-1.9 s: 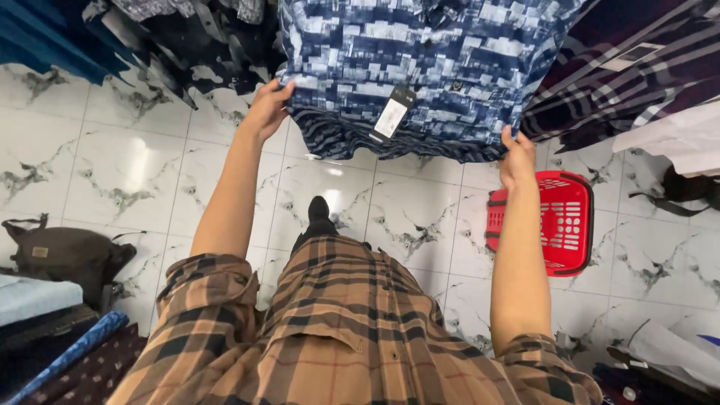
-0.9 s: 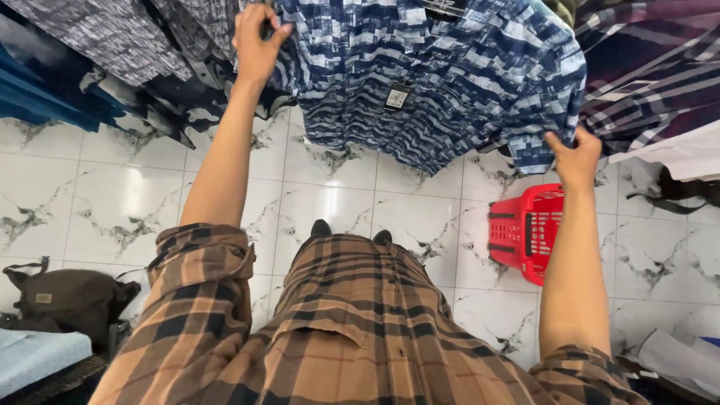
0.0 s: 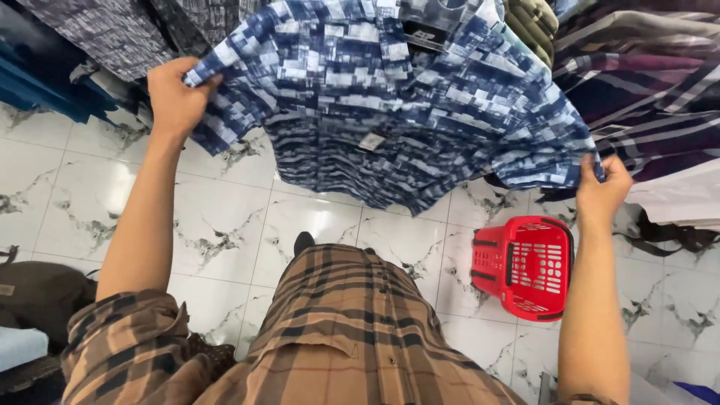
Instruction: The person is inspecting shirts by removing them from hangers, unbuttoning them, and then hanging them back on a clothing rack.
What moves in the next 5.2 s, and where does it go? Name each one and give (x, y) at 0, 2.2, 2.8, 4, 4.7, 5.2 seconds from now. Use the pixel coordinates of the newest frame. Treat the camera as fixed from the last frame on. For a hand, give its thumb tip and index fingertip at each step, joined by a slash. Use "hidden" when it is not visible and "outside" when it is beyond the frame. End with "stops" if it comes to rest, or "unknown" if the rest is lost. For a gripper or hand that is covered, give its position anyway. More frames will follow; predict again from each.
blue patchwork-print shirt: (388, 107) (403, 93) stops
clear plastic hanger: hidden hidden hidden outside (418, 40) (417, 43)
left hand: (219, 76)/(216, 76) outside outside outside (332, 17)/(347, 16) (334, 13)/(342, 19)
right hand: (589, 153)/(601, 178) outside outside outside (513, 36)/(518, 41) (502, 37)/(505, 44)

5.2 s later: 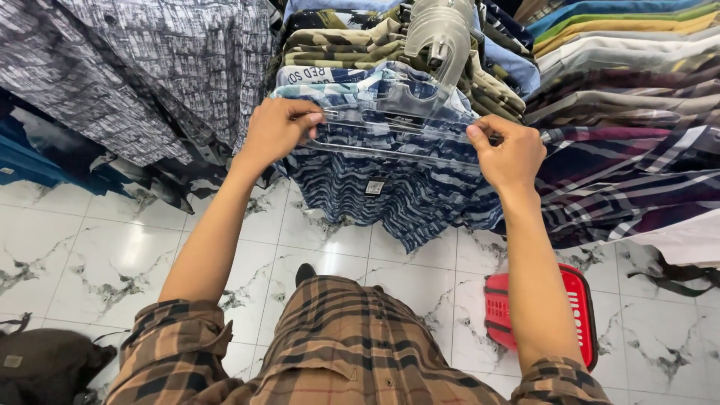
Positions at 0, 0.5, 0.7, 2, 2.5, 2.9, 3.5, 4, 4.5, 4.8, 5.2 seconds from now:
grey crosshatch-print shirt: (146, 68) (146, 68) (146, 68) (146, 68) outside outside outside (151, 118) (186, 287) (316, 304) (386, 267)
left hand: (320, 115)/(327, 119) (318, 105)/(307, 75) (358, 119)/(345, 65) outside outside outside outside unknown
right hand: (471, 127)/(474, 133) (486, 132)/(517, 92) (449, 127)/(473, 82) outside outside outside outside unknown

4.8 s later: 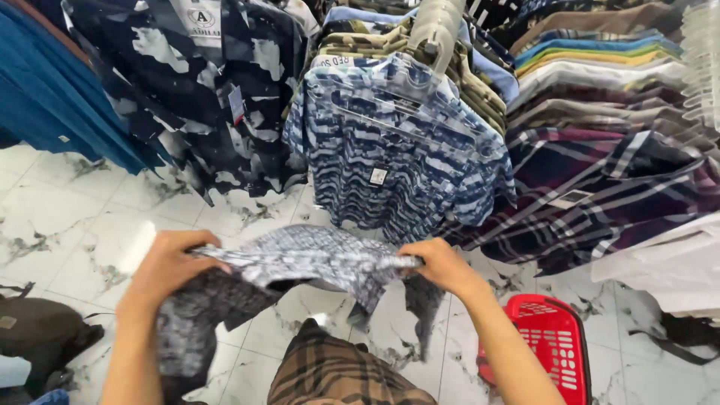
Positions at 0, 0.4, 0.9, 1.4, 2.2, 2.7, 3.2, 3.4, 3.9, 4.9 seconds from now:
grey crosshatch-print shirt: (304, 270) (373, 251) (366, 275) (388, 218) (361, 277) (369, 245) (384, 222) (360, 215) (328, 203) (328, 193)
clear plastic hanger: (403, 107) (403, 107) (403, 107) (403, 107) (403, 107) (403, 107) (403, 107) (403, 107) (402, 109) (442, 205)
left hand: (231, 269)/(226, 247) (301, 203)/(307, 200) (279, 290)/(294, 292) (296, 240)/(313, 239) (297, 209)/(306, 208) (326, 163)/(331, 171) (356, 166)/(362, 168) (363, 171)/(369, 167) (335, 152)/(342, 156) (336, 145)/(341, 149)
right hand: (405, 267)/(393, 263) (485, 247)/(464, 234) (441, 337)/(417, 329) (467, 301)/(446, 282) (459, 252)/(451, 255) (475, 219)/(465, 220) (472, 182)/(477, 168) (451, 136)/(468, 121) (458, 131)/(464, 120) (495, 225)/(500, 233)

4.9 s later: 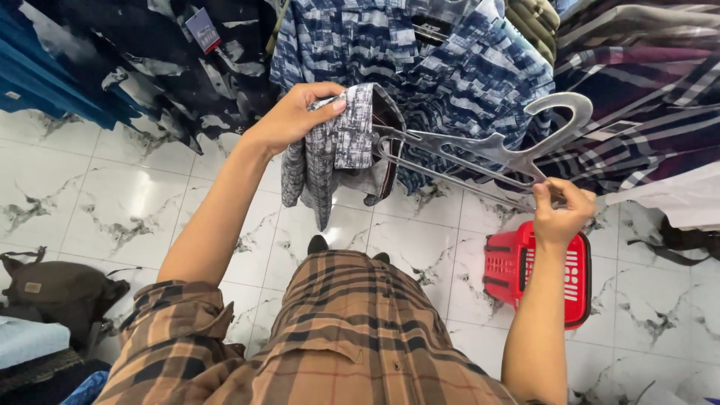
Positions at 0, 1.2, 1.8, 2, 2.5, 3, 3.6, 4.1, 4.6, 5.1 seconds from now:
grey crosshatch-print shirt: (338, 152) (348, 151) (346, 151) (349, 149) (392, 146) (393, 123) (409, 92) (399, 93) (399, 101) (387, 104)
clear plastic hanger: (472, 158) (432, 146) (432, 125) (400, 114) (423, 87) (463, 66) (469, 0) (464, 13) (449, 34) (449, 34)
left hand: (348, 104)/(354, 107) (366, 134)/(370, 112) (339, 116)/(361, 90) (304, 108)/(328, 83) (334, 103)/(343, 91) (377, 60)/(390, 46) (368, 3)/outside (337, 6)/(332, 12) (290, 71)/(281, 63) (202, 71)/(202, 70)
right hand: (534, 180)/(538, 186) (454, 160)/(462, 163) (431, 153)/(434, 147) (493, 150)/(496, 148) (450, 183)/(446, 172) (515, 103)/(515, 106) (533, 41)/(533, 32) (523, 41)/(522, 32) (500, 119)/(525, 108) (587, 146)/(586, 149)

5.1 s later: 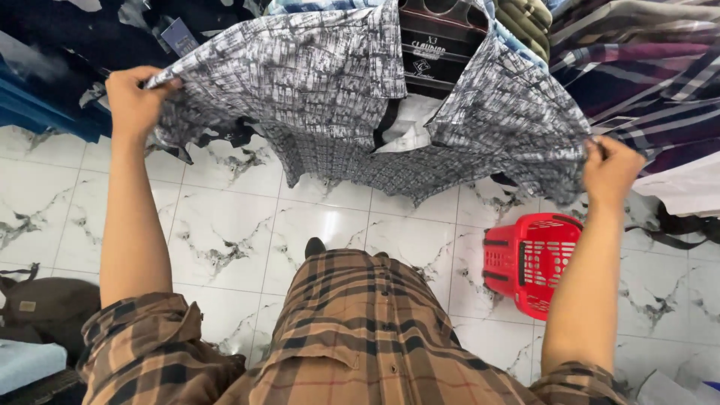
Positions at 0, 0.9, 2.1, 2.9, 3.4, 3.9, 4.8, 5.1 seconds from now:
grey crosshatch-print shirt: (377, 107) (388, 111) (395, 111) (393, 138) (394, 143) (396, 146) (391, 140) (392, 131)
left hand: (179, 83)/(179, 82) (269, 148)/(269, 143) (393, 156)/(391, 157) (394, 172)/(391, 166) (397, 184)/(395, 178) (403, 193)/(399, 189) (383, 166)/(394, 178) (379, 173)/(384, 180)
right hand: (585, 142)/(585, 145) (456, 173)/(465, 172) (399, 166)/(402, 163) (414, 176)/(411, 177) (410, 188)/(409, 186) (398, 190)/(406, 190) (411, 174)/(403, 173) (406, 164)/(416, 163)

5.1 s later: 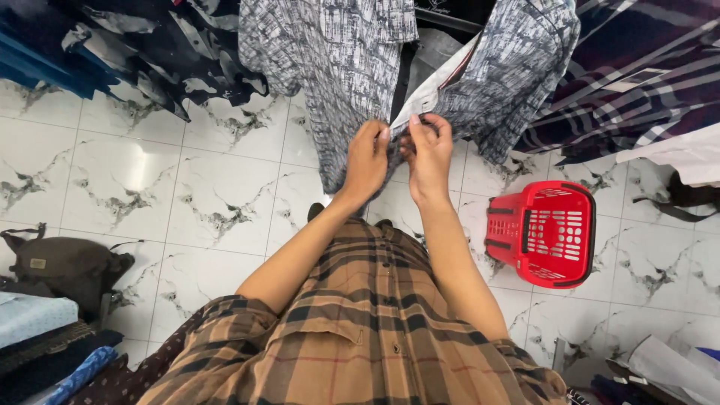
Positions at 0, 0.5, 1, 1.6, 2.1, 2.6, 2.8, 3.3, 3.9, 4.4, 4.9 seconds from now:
grey crosshatch-print shirt: (399, 81) (395, 60) (401, 53) (407, 67) (409, 63) (407, 65) (406, 66) (407, 61) (405, 57) (396, 53) (399, 51)
left hand: (385, 128)/(390, 136) (406, 76)/(408, 60) (411, 80)/(408, 82) (422, 89)/(417, 82) (423, 95)/(422, 88) (428, 88)/(424, 89) (432, 91)/(424, 93) (412, 87)/(413, 93) (423, 67)/(426, 70) (407, 80)/(407, 78) (428, 33)/(422, 36)
right hand: (413, 118)/(424, 118) (423, 104)/(427, 106) (421, 98)/(426, 101) (435, 99)/(434, 97) (433, 102)/(433, 104) (427, 100)/(430, 94) (424, 103)/(432, 100) (419, 93)/(424, 93) (444, 74)/(439, 71) (440, 66)/(437, 72) (438, 63)/(435, 71)

